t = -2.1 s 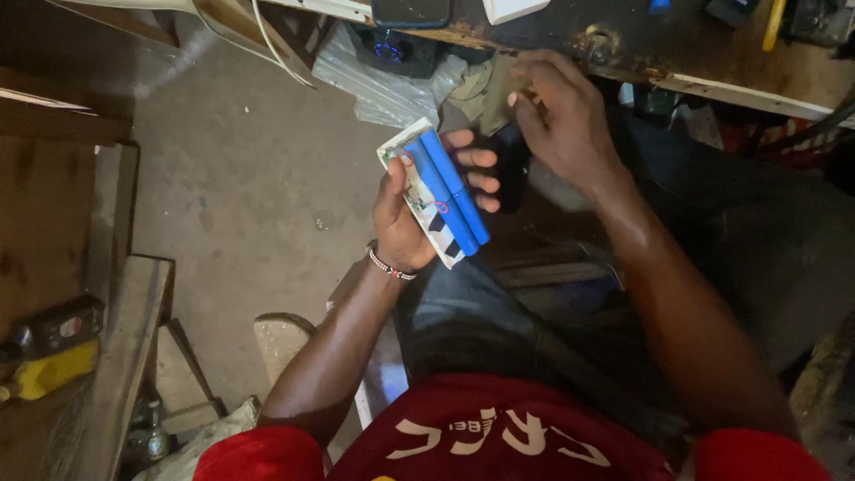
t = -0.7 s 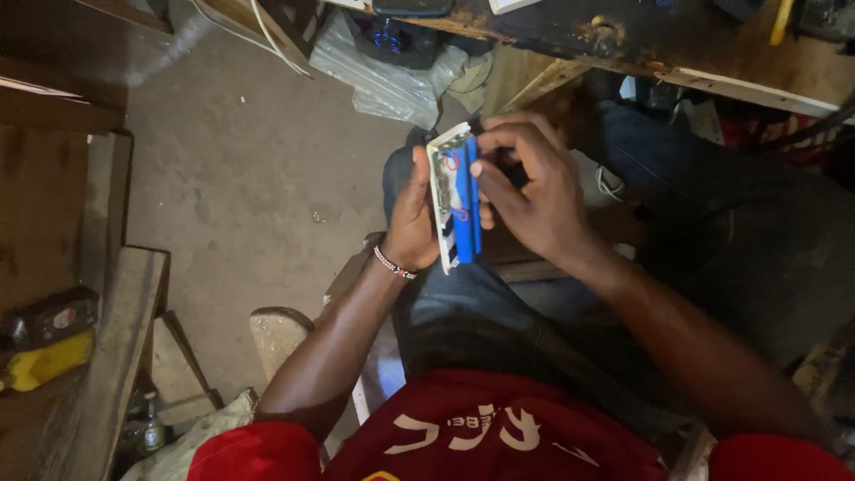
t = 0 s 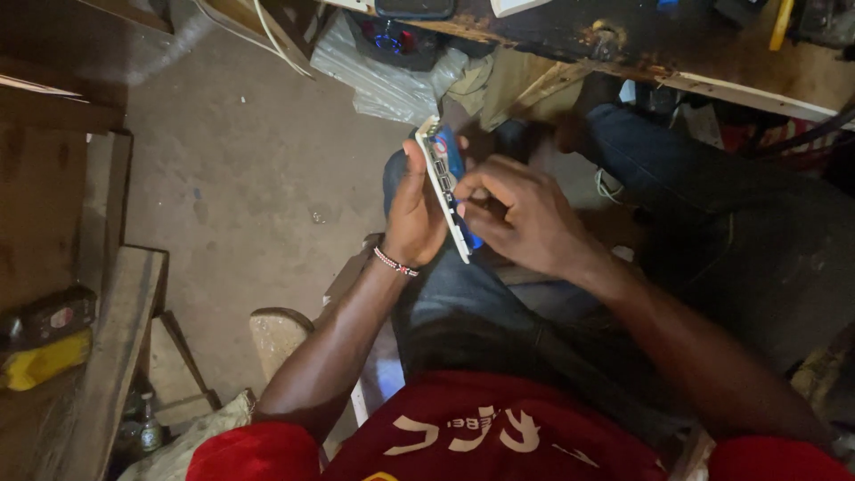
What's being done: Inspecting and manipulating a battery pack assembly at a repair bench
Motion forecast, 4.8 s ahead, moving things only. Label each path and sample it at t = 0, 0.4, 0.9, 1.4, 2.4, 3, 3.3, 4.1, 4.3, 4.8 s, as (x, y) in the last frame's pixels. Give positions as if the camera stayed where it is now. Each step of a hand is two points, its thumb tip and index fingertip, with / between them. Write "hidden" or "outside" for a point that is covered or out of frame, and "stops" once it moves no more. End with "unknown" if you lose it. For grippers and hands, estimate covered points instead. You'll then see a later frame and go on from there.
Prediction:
open white power bank with blue battery cells: (448, 190) (447, 182) (446, 179) (448, 178) (448, 180) (448, 178) (446, 178) (447, 179) (447, 182) (457, 208)
left hand: (410, 146)/(466, 142) (415, 156)/(453, 141) (425, 168)/(447, 134) (427, 165)/(448, 132) (432, 163)/(449, 132) (432, 161)/(451, 133) (433, 159)/(449, 133) (431, 158)/(447, 131) (422, 157)/(445, 133) (412, 159)/(488, 181)
right hand: (461, 206)/(462, 193) (460, 197)/(467, 189) (465, 199)/(472, 198) (468, 197)/(474, 198) (466, 197)/(473, 197) (466, 195)/(473, 198) (468, 195)/(472, 197) (466, 197)/(471, 198) (462, 196)/(467, 199) (491, 165)/(490, 148)

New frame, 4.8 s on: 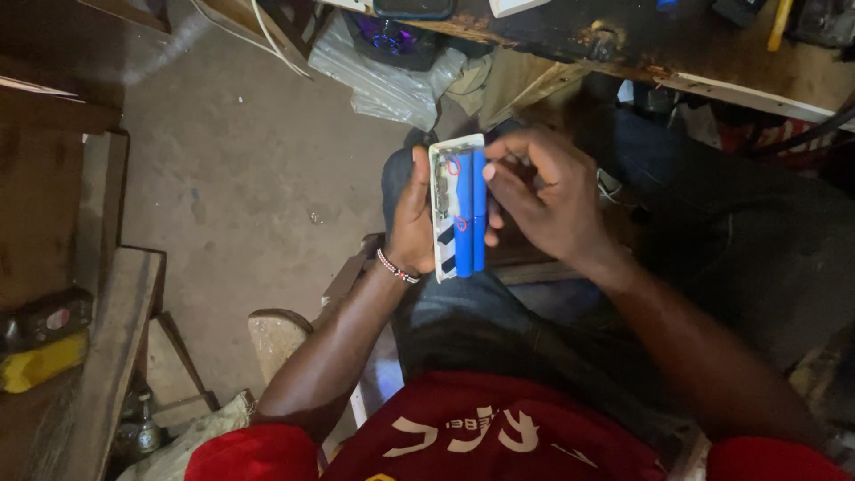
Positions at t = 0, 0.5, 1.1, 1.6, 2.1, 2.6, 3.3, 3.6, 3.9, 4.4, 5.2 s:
open white power bank with blue battery cells: (458, 208) (463, 211) (463, 210) (464, 213) (464, 214) (471, 214) (470, 211) (469, 211) (470, 215) (471, 225) (471, 227)
left hand: (413, 159)/(489, 182) (428, 168)/(502, 180) (433, 172)/(492, 183) (425, 159)/(510, 174) (437, 166)/(499, 176) (446, 181)/(494, 208) (442, 174)/(486, 211) (443, 162)/(495, 198) (443, 165)/(498, 205) (483, 200)/(505, 171) (485, 208)/(499, 173)
right hand: (492, 166)/(492, 149) (483, 176)/(490, 152) (492, 170)/(489, 140) (506, 153)/(498, 141) (496, 165)/(489, 153) (472, 180)/(498, 156) (473, 180)/(501, 157) (485, 170)/(495, 158) (485, 167)/(497, 163) (484, 165)/(500, 166) (494, 174)/(480, 160)

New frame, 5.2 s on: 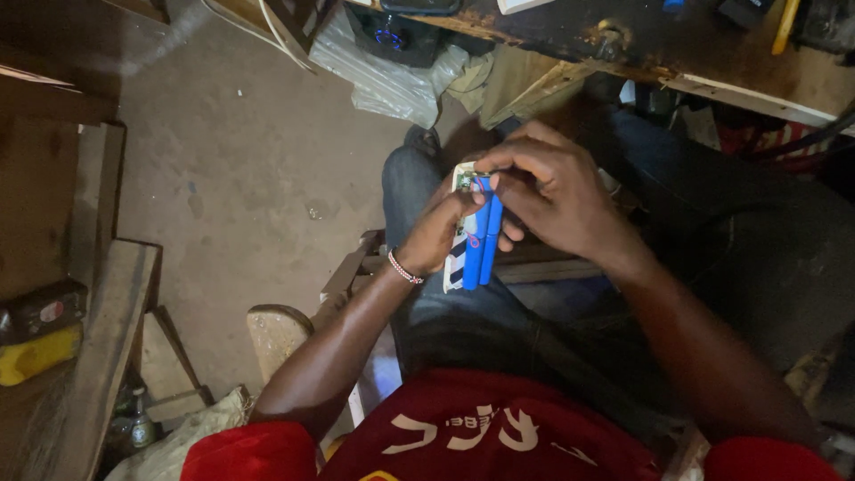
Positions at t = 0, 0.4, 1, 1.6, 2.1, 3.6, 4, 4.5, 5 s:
open white power bank with blue battery cells: (473, 226) (475, 228) (472, 226) (472, 226) (473, 226) (465, 208) stops
left hand: (486, 207)/(501, 172) (486, 205)/(505, 179) (441, 167)/(510, 197) (445, 182)/(507, 180) (452, 180)/(510, 181) (435, 167)/(464, 150) (423, 163)/(484, 138) (424, 161)/(481, 140) (425, 157)/(462, 138)
right hand: (497, 174)/(483, 159) (496, 171)/(485, 158) (495, 176)/(484, 159) (496, 176)/(483, 160) (488, 179)/(480, 159) (449, 223)/(458, 197) (458, 212)/(471, 205) (462, 209)/(470, 204) (476, 197)/(474, 200)

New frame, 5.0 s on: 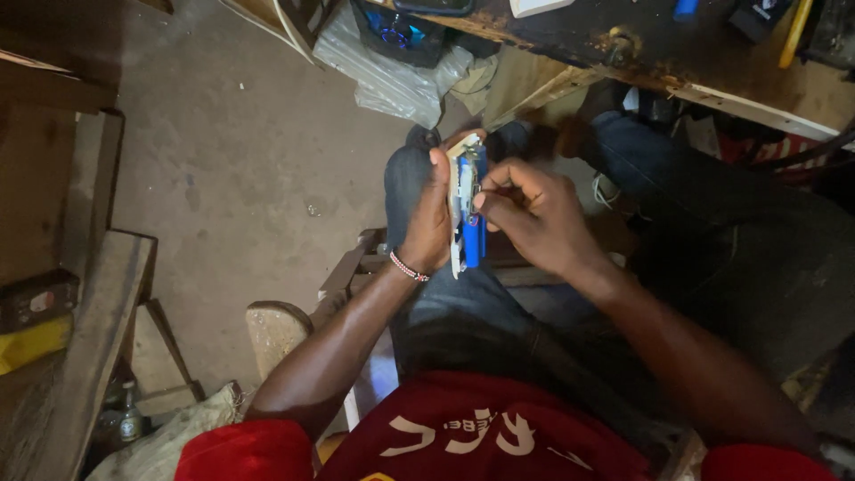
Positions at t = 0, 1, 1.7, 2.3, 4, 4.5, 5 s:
open white power bank with blue battery cells: (468, 204) (467, 208) (467, 222) (465, 225) (463, 154) (465, 150) (468, 262)
left hand: (432, 155)/(469, 137) (441, 150)/(485, 136) (428, 140)/(513, 159) (436, 152)/(506, 180) (440, 125)/(497, 141) (435, 110)/(469, 128) (452, 177)/(485, 210)
right hand: (484, 197)/(481, 199) (471, 212)/(466, 203) (508, 180)/(497, 168) (506, 176)/(496, 157) (488, 164)/(482, 131) unknown

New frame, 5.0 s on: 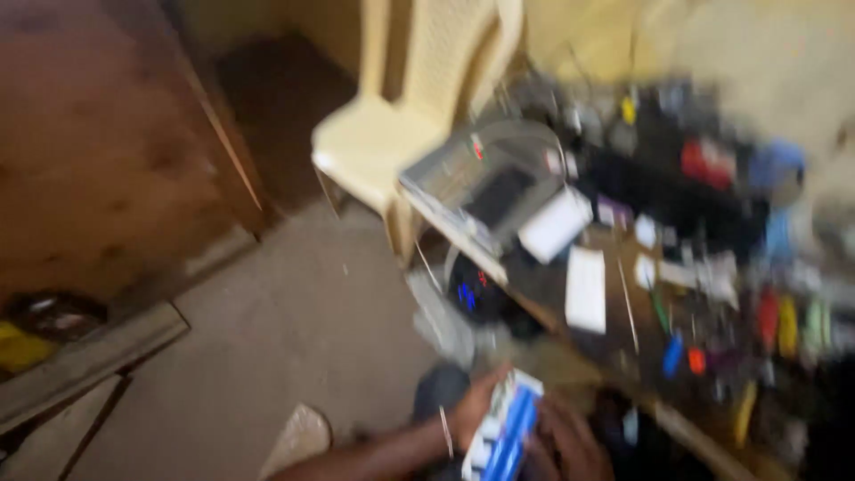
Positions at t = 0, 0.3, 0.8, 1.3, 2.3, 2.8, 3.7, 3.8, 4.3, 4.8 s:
open white power bank with blue battery cells: (502, 428) (514, 395) (521, 389) stops
left hand: (509, 364)/(525, 397) (508, 340)/(532, 381) (518, 341)/(546, 369) stops
right hand: (527, 446)/(531, 410) (534, 391)/(542, 370) (545, 379)/(550, 367) (553, 378)/(554, 370) (555, 378)/(558, 367) (558, 378)/(560, 365) (553, 377)/(556, 365) stops

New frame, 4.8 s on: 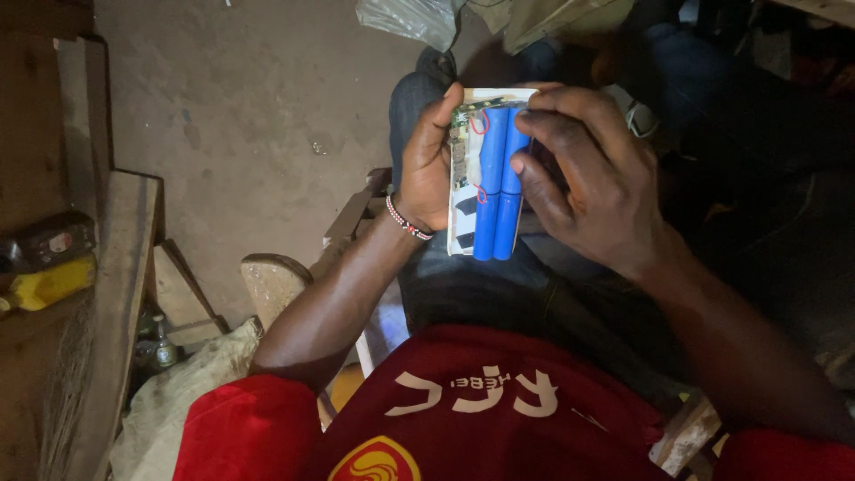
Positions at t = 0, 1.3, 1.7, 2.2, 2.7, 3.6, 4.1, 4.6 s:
left hand: (458, 91)/(529, 106) (456, 90)/(528, 103) (457, 90)/(521, 108) (456, 88)/(525, 104) (457, 86)/(535, 89) stops

